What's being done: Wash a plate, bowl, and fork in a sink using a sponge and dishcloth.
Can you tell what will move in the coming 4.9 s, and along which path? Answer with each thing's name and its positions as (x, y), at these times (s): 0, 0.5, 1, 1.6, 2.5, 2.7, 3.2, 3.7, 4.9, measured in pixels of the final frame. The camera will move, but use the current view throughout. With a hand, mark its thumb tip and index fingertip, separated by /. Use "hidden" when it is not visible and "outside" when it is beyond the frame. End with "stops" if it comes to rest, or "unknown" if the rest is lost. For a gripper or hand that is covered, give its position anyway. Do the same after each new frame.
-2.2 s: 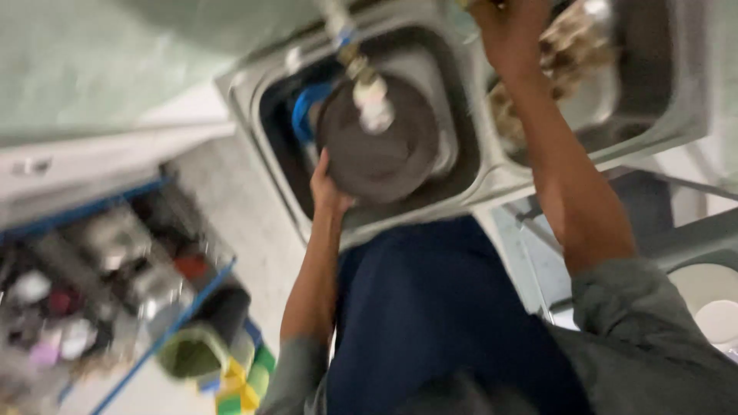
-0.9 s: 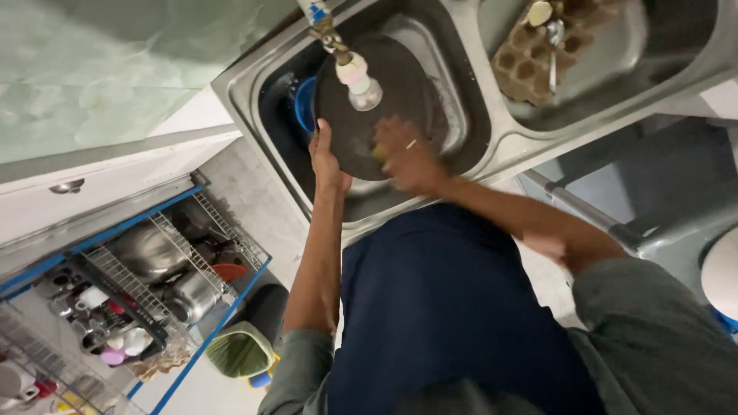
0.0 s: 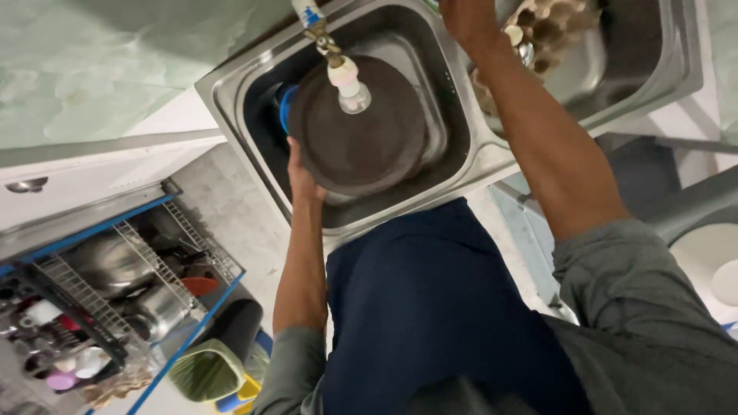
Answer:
dark brown plate: (357, 124) (376, 120) (387, 118) (380, 117) (432, 121) (403, 144) (378, 96) (365, 102) (348, 126)
yellow-green sponge: (407, 53) outside stops
brass tap handle: (319, 36) (319, 44) (311, 51) stops
left hand: (290, 139)/(315, 123) (308, 126)/(338, 111) (320, 126)/(351, 111) (315, 127)/(344, 110) (376, 86)/(411, 89) (369, 91)/(388, 102) (322, 90)/(328, 77) (306, 104)/(313, 92) (319, 140)/(292, 106)

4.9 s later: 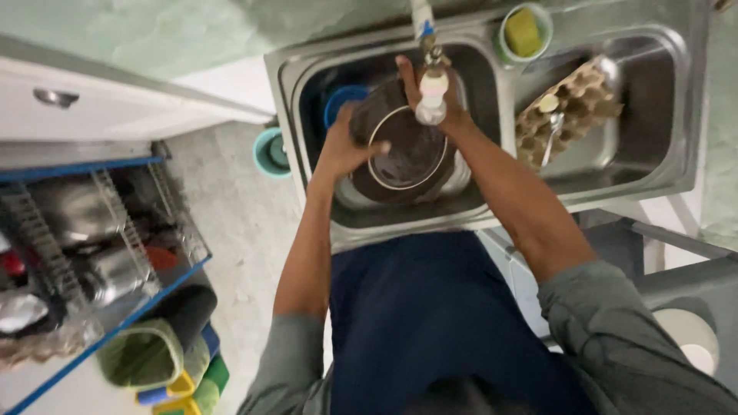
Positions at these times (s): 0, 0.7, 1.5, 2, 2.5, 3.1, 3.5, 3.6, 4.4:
dark brown plate: (402, 141) (387, 140) (394, 138) (396, 141) (392, 154) (395, 153) (394, 147) (399, 160) (416, 120)
left hand: (382, 145)/(363, 108) (363, 148)/(345, 132) (370, 151)/(349, 137) (384, 144)/(364, 118) (388, 154)/(373, 129) (392, 149)/(377, 116) (385, 143)/(376, 114) (393, 145)/(385, 119) (361, 112)/(367, 129)
right hand: (399, 75)/(406, 78) (429, 125)/(434, 115) (430, 123)/(429, 114) (419, 111)/(418, 103) (384, 101)/(385, 106) (428, 89)/(431, 97) (432, 86)/(435, 108) (431, 86)/(433, 104) (403, 152)/(416, 114)

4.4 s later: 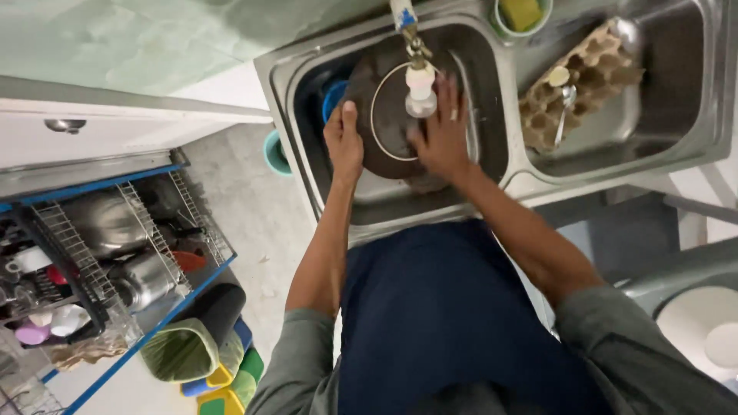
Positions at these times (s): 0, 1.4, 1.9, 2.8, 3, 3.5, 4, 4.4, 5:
dark brown plate: (407, 108) (435, 122) (426, 119) (412, 122) (433, 123) (436, 124) (477, 130) (421, 134) (390, 123)
left hand: (349, 106)/(358, 122) (367, 118)/(395, 109) (361, 119)/(390, 109) (347, 132)/(379, 119) (359, 127)/(389, 116) (365, 120)/(394, 109) (419, 109)/(424, 104) (410, 178)/(396, 159) (387, 176)/(364, 157)
right hand: (397, 143)/(406, 102) (424, 115)/(463, 69) (417, 123)/(438, 79) (416, 144)/(428, 105) (374, 140)/(383, 92) (397, 163)/(396, 121) (504, 140)/(514, 125) (490, 141)/(472, 137) (460, 121)/(439, 114)

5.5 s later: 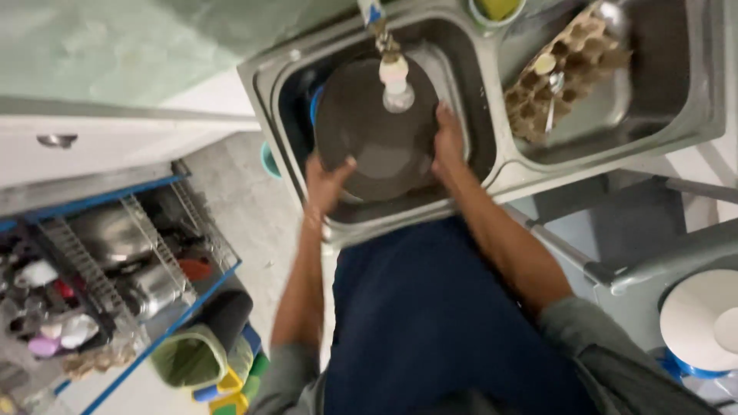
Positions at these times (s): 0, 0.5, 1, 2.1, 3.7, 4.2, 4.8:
dark brown plate: (377, 128) (369, 118) (393, 127) (423, 118) (719, 285) stops
grey-brown dishcloth: (426, 161) (426, 161) (426, 161) (426, 161) (426, 161) (436, 136) (399, 92)
left hand: (353, 158)/(341, 138) (340, 153)/(327, 129) (333, 135)/(348, 128) (382, 81)/(394, 76) (386, 62)/(388, 65) (433, 139)/(426, 136) (377, 59)/(390, 57)
right hand: (443, 109)/(430, 103) (439, 105)/(428, 101) (428, 103)/(439, 80) (469, 153)/(489, 132) (697, 319)/(707, 303) (692, 323)/(720, 308) (438, 52)/(414, 63)

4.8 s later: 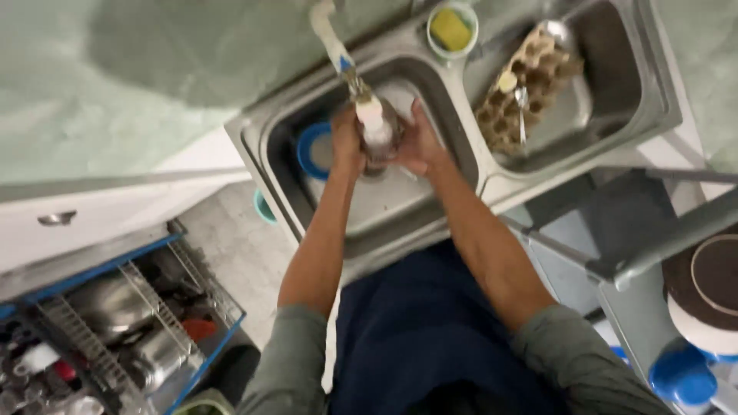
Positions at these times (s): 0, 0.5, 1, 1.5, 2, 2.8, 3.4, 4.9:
grey-brown dishcloth: (382, 136) (383, 127) (360, 117) (373, 128) (382, 143) (380, 146) (387, 151) (387, 179)
left hand: (358, 109)/(368, 105) (385, 121)/(383, 117) (374, 115)/(364, 118) (376, 122)/(378, 128) (384, 116)/(389, 99) (381, 121)/(386, 109) (385, 119)/(383, 124) (374, 171)/(374, 162)
right hand: (412, 97)/(392, 107) (377, 152)/(388, 112) (370, 146)/(362, 109) (384, 166)/(376, 121) (392, 86)/(353, 86) (374, 81)/(340, 73) (439, 90)/(427, 108) (406, 192)/(404, 181)

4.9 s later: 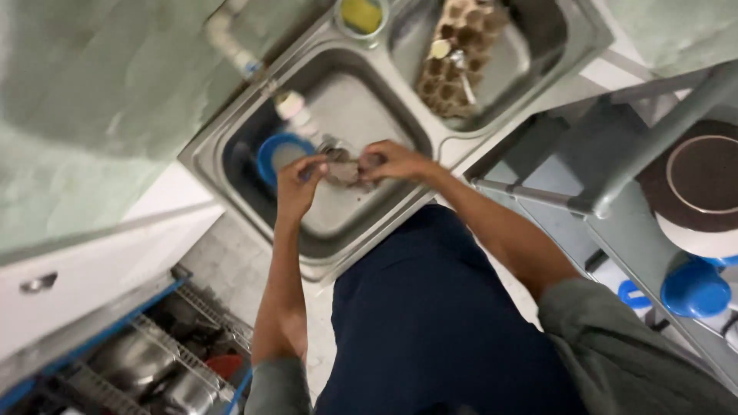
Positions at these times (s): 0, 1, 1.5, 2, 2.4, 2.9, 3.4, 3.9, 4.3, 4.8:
grey-brown dishcloth: (343, 172) (416, 217) (420, 326) (354, 372) (388, 362) (382, 254) (387, 232) (390, 221) stops
brass tap handle: (265, 86) (265, 86) (265, 86) (265, 86) (265, 86) (265, 86) (265, 86) (265, 86) (277, 95) (271, 91)
left hand: (325, 167)/(324, 159) (399, 214)/(385, 202) (402, 279)/(391, 276) (316, 397)/(291, 368) (311, 397)/(311, 396) (324, 258)/(308, 234) (354, 282)/(353, 267) (343, 204)/(338, 194) (341, 136)/(341, 132) (295, 190)/(285, 201)
right hand: (363, 179)/(360, 170) (387, 192)/(401, 183) (391, 302)/(387, 261) (393, 275)/(387, 285) (492, 276)/(488, 294) (406, 174)/(394, 170) (433, 188)/(424, 186) (335, 154)/(333, 127) (282, 114)/(282, 92) (280, 112)/(258, 73)

